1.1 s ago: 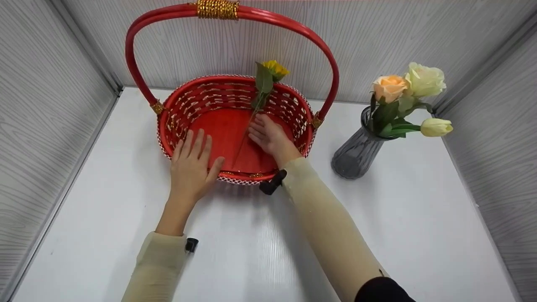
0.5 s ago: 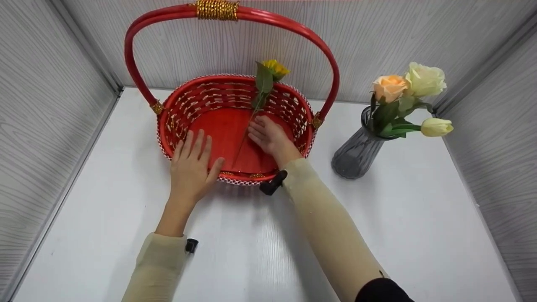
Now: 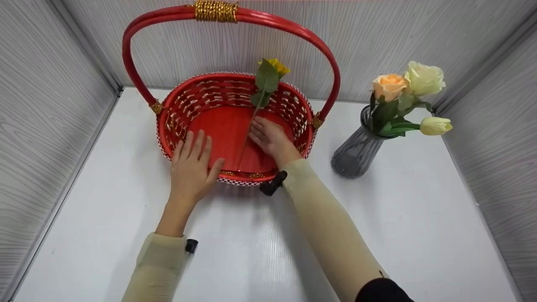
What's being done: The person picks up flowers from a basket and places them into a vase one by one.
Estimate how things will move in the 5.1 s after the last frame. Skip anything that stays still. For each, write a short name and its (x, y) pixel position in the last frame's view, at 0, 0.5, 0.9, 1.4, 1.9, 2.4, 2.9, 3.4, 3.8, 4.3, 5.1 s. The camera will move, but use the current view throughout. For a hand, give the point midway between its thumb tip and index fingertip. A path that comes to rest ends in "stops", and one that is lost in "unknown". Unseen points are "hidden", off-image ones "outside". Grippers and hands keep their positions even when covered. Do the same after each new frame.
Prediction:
yellow sunflower with leafy stem: (261, 102) (263, 99) (264, 99) (262, 96) (275, 94) (282, 96) (289, 101) (300, 118) (302, 127) (321, 122) (407, 63)
right hand: (252, 114) (250, 113) (249, 114) (250, 112) (261, 112) (272, 114) (282, 129) (301, 149) (310, 153) (327, 147) (380, 105)

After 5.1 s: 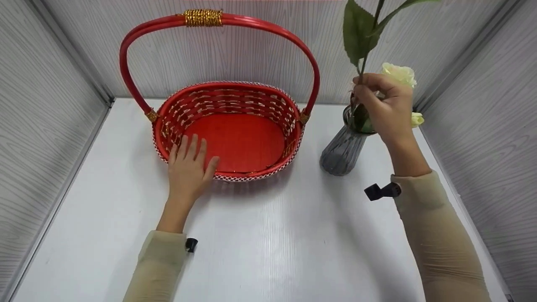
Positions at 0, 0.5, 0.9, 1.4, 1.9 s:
yellow sunflower with leafy stem: (368, 46) (389, 39) (373, 46) (362, 60) (358, 68)
right hand: (351, 84) (365, 71) (359, 77) (355, 87) (356, 93)

